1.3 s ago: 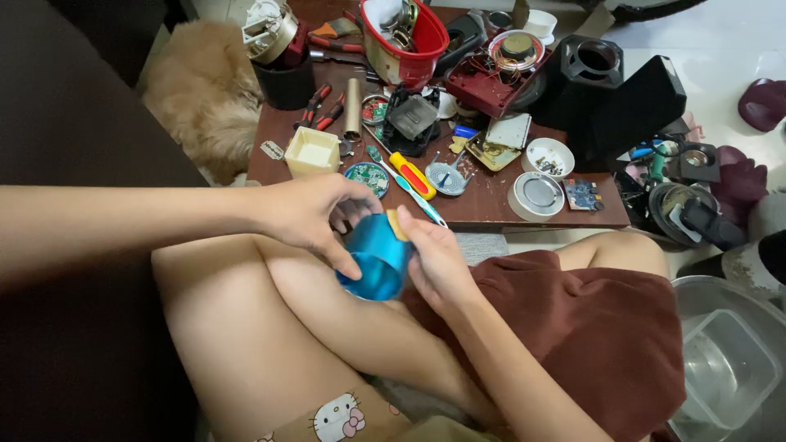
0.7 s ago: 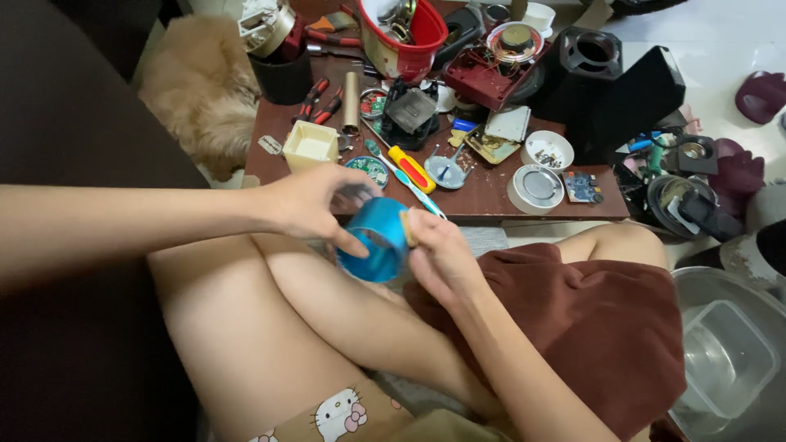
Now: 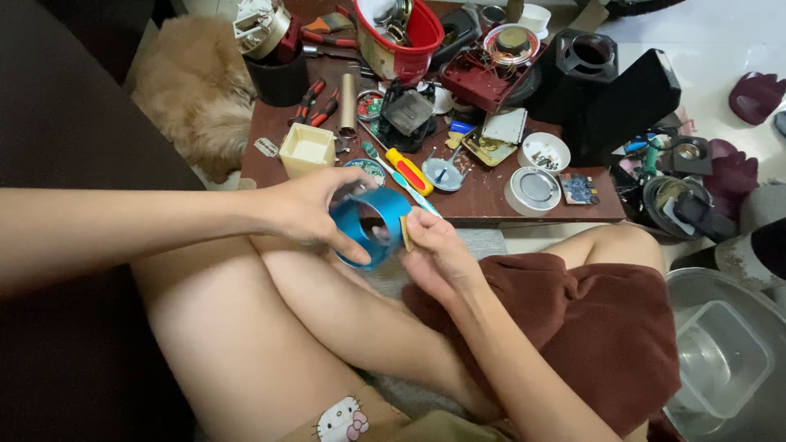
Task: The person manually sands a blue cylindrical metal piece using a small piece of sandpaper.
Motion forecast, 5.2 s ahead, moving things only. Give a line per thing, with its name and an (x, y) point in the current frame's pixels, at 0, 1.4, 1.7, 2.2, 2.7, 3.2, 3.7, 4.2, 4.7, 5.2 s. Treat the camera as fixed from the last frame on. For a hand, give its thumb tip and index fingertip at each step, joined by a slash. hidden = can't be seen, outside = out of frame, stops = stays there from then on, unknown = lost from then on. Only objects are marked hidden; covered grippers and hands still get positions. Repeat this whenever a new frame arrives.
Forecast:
blue metal cylinder: (371, 228) (392, 236) (362, 216) (371, 212) (382, 215) (376, 221) (367, 225) (383, 231) (395, 246) (396, 246)
small yellow sandpaper piece: (407, 233) (407, 202) (384, 232) (394, 225) (410, 217) (403, 225) (396, 239) (395, 254) (417, 221) (419, 220)
left hand: (361, 260)/(378, 194) (373, 246)/(390, 199) (335, 214)/(331, 218) (344, 207)/(332, 214) (332, 204)/(321, 216) (339, 218)/(325, 221) (338, 215)/(317, 227) (311, 251)/(302, 245) (222, 272)/(214, 260) (212, 287)/(209, 276)
right hand: (413, 217)/(394, 217) (416, 188)/(397, 198) (389, 215)/(382, 205) (401, 208)/(386, 197) (414, 200)/(397, 196) (407, 207)/(391, 206) (398, 220)/(383, 210) (399, 236)/(393, 220) (426, 212)/(408, 212) (429, 210)/(411, 208)

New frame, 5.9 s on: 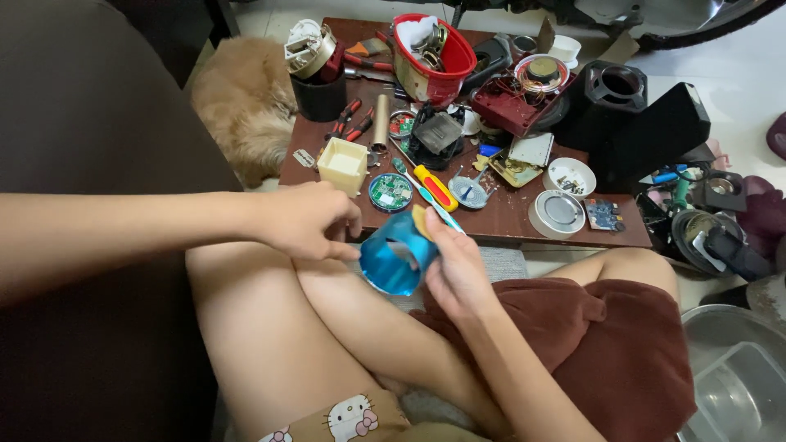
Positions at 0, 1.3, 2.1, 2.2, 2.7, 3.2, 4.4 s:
blue metal cylinder: (398, 254) (407, 256) (372, 247) (372, 251) (410, 247) (405, 226) (389, 266)
small yellow sandpaper piece: (420, 221) (425, 225) (396, 229) (394, 235) (433, 224) (403, 238) (395, 238)
left hand: (352, 257)/(347, 238) (290, 215)/(273, 204) (345, 226)/(342, 221) (350, 230)/(340, 223) (317, 244)/(293, 235) (396, 200)/(395, 221) (378, 260)/(370, 260)
right hand: (433, 213)/(413, 216) (434, 220)/(420, 224) (405, 219)/(389, 227) (404, 223)/(391, 230) (443, 215)/(424, 216) (410, 222)/(406, 208) (400, 233)/(404, 236)

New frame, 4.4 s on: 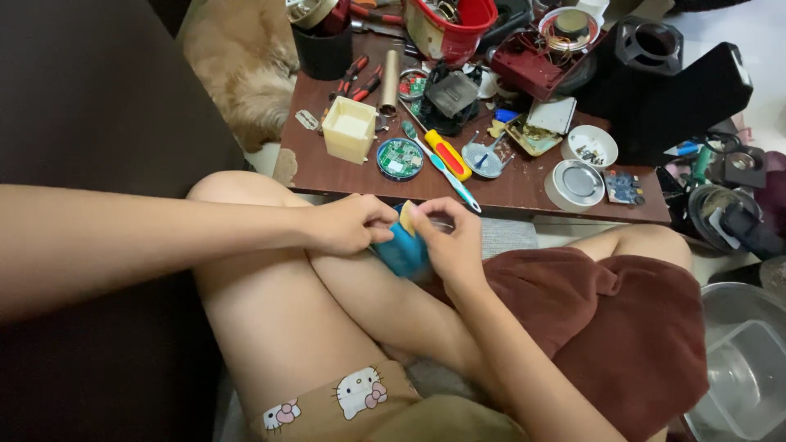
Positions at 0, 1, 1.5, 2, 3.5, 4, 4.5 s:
blue metal cylinder: (400, 246) (384, 239) (391, 247) (391, 248) (402, 252) (404, 248) (413, 245)
left hand: (389, 239)/(380, 239) (384, 230)/(382, 237) (391, 235)/(391, 240) (385, 237)/(390, 243) (395, 251)/(392, 251) (395, 251)/(398, 253) (398, 257)/(406, 253)
right hand: (413, 212)/(417, 215) (389, 234)/(400, 207) (403, 227)/(406, 206) (400, 216)/(401, 206) (413, 210)/(411, 227) (425, 208)/(424, 234) (425, 207)/(416, 210)

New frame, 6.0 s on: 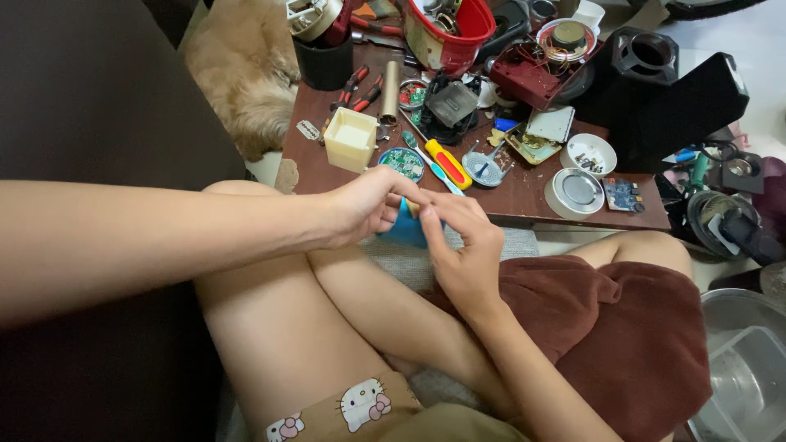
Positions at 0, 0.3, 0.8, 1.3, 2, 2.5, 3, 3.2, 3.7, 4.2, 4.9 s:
blue metal cylinder: (409, 225) (422, 238) (433, 218) (431, 232) (426, 235) (417, 224) (428, 242) (428, 243) (426, 232) (438, 253) (465, 262)
small yellow sandpaper piece: (414, 206) (425, 225) (417, 233) (438, 208) (429, 215) (427, 238) (431, 216) (438, 213) (429, 237) (456, 240) (463, 254)
left hand: (420, 194)/(428, 203) (431, 208)/(427, 213) (444, 222)/(438, 216) (428, 231)/(440, 230) (419, 224)/(431, 225) (404, 219)/(413, 220) (422, 243)/(434, 240) (422, 246)/(433, 242) (422, 225)/(433, 223) (436, 221)/(444, 247) (435, 227)/(461, 244)
right hand: (426, 211)/(423, 206) (432, 214)/(438, 210) (434, 222)/(428, 222) (446, 198)/(435, 215) (439, 204)/(430, 223) (433, 221)/(419, 222) (439, 207)/(429, 234) (446, 206)/(434, 231) (439, 223)/(431, 230) (464, 227)/(451, 250) (468, 247)/(475, 267)

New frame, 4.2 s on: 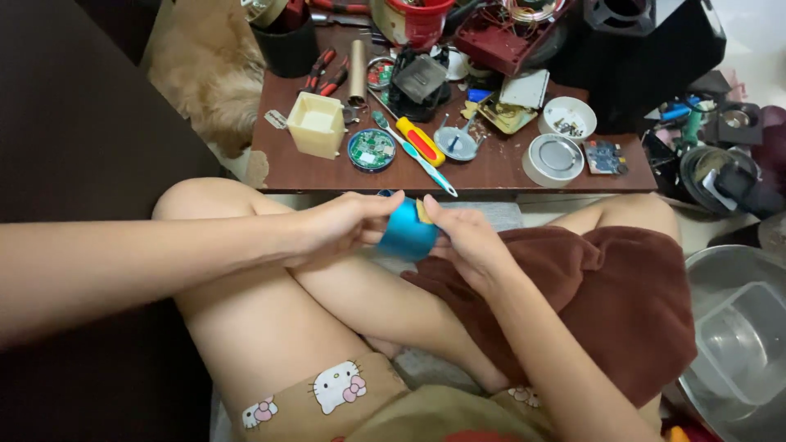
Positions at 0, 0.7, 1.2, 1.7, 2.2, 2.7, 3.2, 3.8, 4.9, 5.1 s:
blue metal cylinder: (407, 227) (441, 235) (451, 248) (437, 241) (436, 245) (444, 240) (432, 229) (448, 243) (432, 230) (434, 230)
small yellow sandpaper piece: (424, 212) (437, 227) (462, 231) (453, 229) (444, 227) (460, 218) (448, 226) (458, 227) (450, 235) (454, 227)
left hand: (401, 195)/(414, 221) (409, 202)/(437, 218) (412, 204)/(449, 231) (406, 199)/(454, 219) (396, 201)/(444, 209) (402, 199)/(449, 214) (374, 197)/(429, 204) (424, 201)/(451, 223) (378, 199)/(431, 210) (385, 198)/(424, 203)
right hand: (430, 199)/(420, 223) (441, 219)/(452, 239) (459, 224)/(466, 222) (437, 247)/(434, 223) (440, 245)/(439, 221) (448, 240)/(451, 212) (444, 249)/(440, 221) (445, 247)/(447, 219) (449, 249)/(442, 230) (449, 248)/(445, 222)

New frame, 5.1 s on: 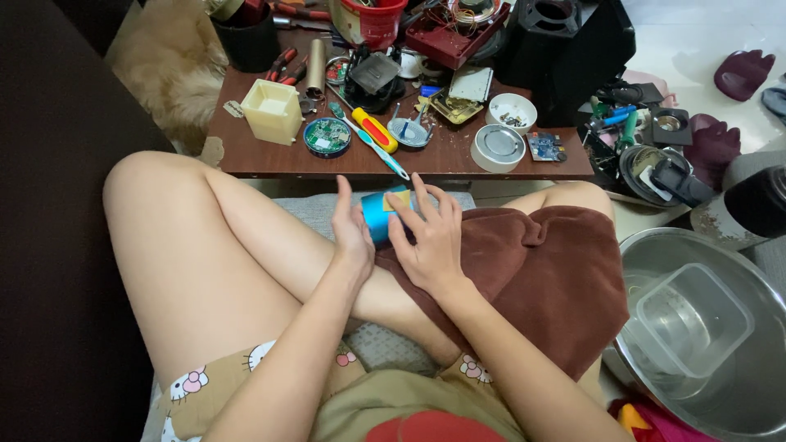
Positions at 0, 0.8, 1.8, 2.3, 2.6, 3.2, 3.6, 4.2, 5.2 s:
blue metal cylinder: (386, 214) (404, 234) (413, 234) (410, 230) (411, 234) (410, 235) (408, 235) (393, 228) (387, 231)
small yellow sandpaper piece: (397, 201) hidden (413, 215) (420, 217) (419, 216) (418, 214) (417, 213) (420, 221) (415, 225)
left hand: (337, 181)/(377, 189) (373, 187)/(402, 209) (388, 193)/(409, 223) (388, 189)/(396, 202) (420, 212)/(385, 201) (419, 210)/(388, 198) (411, 204)/(404, 213) (201, 235)/(246, 201) (161, 228)/(195, 194)
right hand: (393, 221)/(389, 196) (402, 214)/(398, 203) (411, 210)/(413, 202) (420, 201)/(412, 197) (432, 191)/(422, 202) (418, 202)/(410, 205) (421, 194)/(411, 209) (422, 203)/(417, 217) (416, 205)/(404, 215)

